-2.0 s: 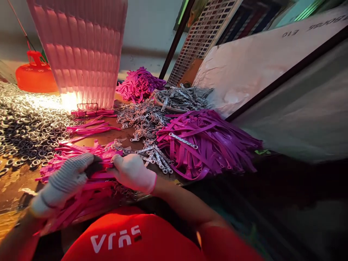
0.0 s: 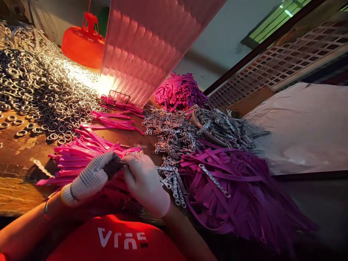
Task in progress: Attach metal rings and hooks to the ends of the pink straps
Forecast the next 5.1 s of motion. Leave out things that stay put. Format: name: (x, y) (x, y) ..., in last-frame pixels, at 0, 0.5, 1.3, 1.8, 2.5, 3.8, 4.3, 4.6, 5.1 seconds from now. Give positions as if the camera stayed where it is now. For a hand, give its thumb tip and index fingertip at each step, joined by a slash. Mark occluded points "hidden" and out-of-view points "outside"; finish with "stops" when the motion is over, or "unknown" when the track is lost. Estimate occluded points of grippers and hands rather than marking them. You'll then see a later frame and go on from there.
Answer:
pink strap: (117, 125) (126, 122) (140, 199) (139, 227) (123, 155) (122, 181) hidden hidden hidden
handful of metal rings: hidden hidden hidden (108, 184) hidden hidden hidden (112, 140) (121, 155)
metal hook: (123, 162) (149, 141) (143, 157) (126, 167) (137, 171) hidden hidden hidden hidden
metal hook: hidden hidden hidden hidden hidden hidden hidden (160, 144) (134, 156)
left hand: (121, 165)/(122, 167) (120, 127)/(122, 126) (129, 180)/(141, 182) (120, 168)/(127, 159) (121, 161)/(115, 160) unknown
right hand: (125, 166)/(121, 165) (152, 143)/(148, 149) (144, 150)/(134, 160) (126, 171)/(128, 184) (138, 175)/(130, 166) (132, 184)/(137, 181) (160, 149)/(156, 148) (160, 149)/(157, 150) (139, 154)/(132, 146)

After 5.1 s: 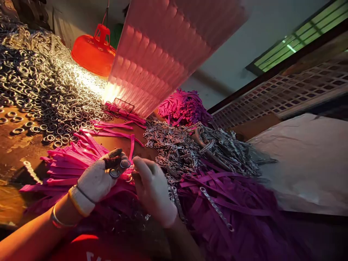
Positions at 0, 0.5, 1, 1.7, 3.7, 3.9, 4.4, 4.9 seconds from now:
pink strap: (133, 139) (133, 139) (133, 139) (133, 139) (124, 160) (119, 176) (116, 172) hidden
handful of metal rings: (117, 169) (113, 177) (110, 174) (106, 169) hidden hidden hidden (97, 165)
metal hook: (132, 171) (119, 169) (125, 165) (121, 151) (129, 174) (127, 175) (131, 175) hidden
left hand: (128, 167)/(129, 157) (125, 170)/(128, 165) (124, 170)/(122, 173) (115, 151)/(116, 153) (121, 180)/(127, 180) (117, 184)/(125, 184) unknown
right hand: (136, 169)/(130, 160) (123, 167)/(115, 161) (127, 165)/(122, 163) (121, 150)/(122, 158) (129, 177)/(128, 167) (125, 182)/(127, 174) (126, 183)/(135, 180) (162, 155)/(161, 155)

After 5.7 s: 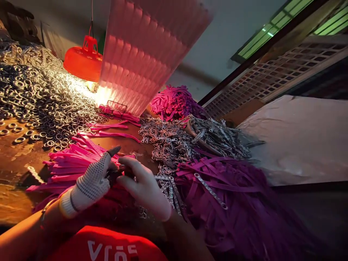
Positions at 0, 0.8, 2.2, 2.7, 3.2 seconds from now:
pink strap: (117, 134) (117, 134) (126, 134) (113, 134) hidden
metal hook: (120, 168) (123, 186) (146, 139) (140, 149) (133, 157)
left hand: (114, 173)/(119, 149) (126, 184)/(126, 164) (132, 134)/(136, 134) (106, 129)/(107, 130) unknown
right hand: (122, 175)/(118, 160) (120, 186)/(114, 183) (145, 139)/(141, 142) (140, 149)/(136, 147) (135, 159)/(129, 153)

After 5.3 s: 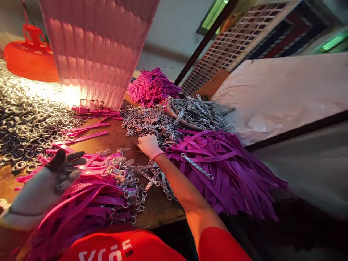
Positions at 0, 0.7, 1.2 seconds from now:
metal hook: hidden (137, 147) (85, 194)
right hand: (139, 144)/(141, 144) (136, 147)/(135, 147) (97, 192)/(86, 190)

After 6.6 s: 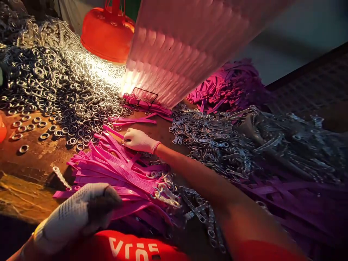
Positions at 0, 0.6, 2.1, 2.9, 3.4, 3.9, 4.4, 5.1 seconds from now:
pink strap: hidden hidden (150, 211) (149, 209) (145, 217) (138, 185) hidden hidden
handful of metal rings: hidden (105, 200) hidden hidden hidden hidden (132, 180) hidden
metal hook: hidden (133, 192) (169, 188) (161, 196) (159, 198) (172, 202) hidden hidden
metal hook: hidden hidden hidden hidden hidden hidden (192, 162) (158, 193)
left hand: (108, 197)/(114, 193) (112, 173)/(122, 160) (147, 209)/(164, 208) (151, 206)/(157, 206) (147, 213)/(153, 209) (115, 177)/(125, 173) (129, 155)/(141, 159) (150, 202)/(158, 184)
right hand: (125, 142)/(127, 144) (135, 196)/(133, 202) (175, 201)/(167, 187) (161, 200)/(161, 190) (162, 205)/(161, 203) (175, 202)/(172, 193) (197, 162)/(195, 162) (164, 200)/(155, 185)

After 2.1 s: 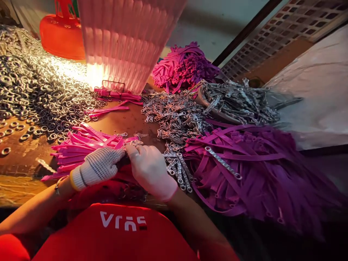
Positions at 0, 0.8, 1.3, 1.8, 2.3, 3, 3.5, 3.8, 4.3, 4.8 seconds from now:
pink strap: (117, 165) (119, 167) (118, 174) (107, 152) hidden hidden hidden hidden hidden hidden
pink strap: (111, 109) (111, 109) (111, 109) (111, 109) (111, 109) (111, 109) (111, 109) (111, 109) (109, 111) (112, 151)
metal hook: (128, 147) (126, 156) (126, 159) (135, 159) hidden hidden hidden hidden hidden hidden
metal hook: hidden hidden hidden hidden (161, 136) (120, 152) (117, 151) (133, 138) (129, 150) (125, 137)
left hand: (115, 166)/(126, 161) (119, 163)/(123, 163) (119, 171)/(123, 167) (88, 149)/(96, 146) (95, 130)/(106, 132) (114, 158)/(120, 146) (117, 151)/(117, 139) (130, 136)/(137, 130) (134, 112)/(131, 112) (123, 134)/(117, 143)
right hand: (133, 154)/(128, 148) (128, 159)/(127, 153) (130, 163)/(129, 162) (135, 156)/(137, 154) (164, 135)/(164, 136) (126, 156)/(117, 147) (121, 154)/(119, 155) (132, 143)/(130, 149) (131, 152)/(127, 147) (129, 140)/(122, 135)

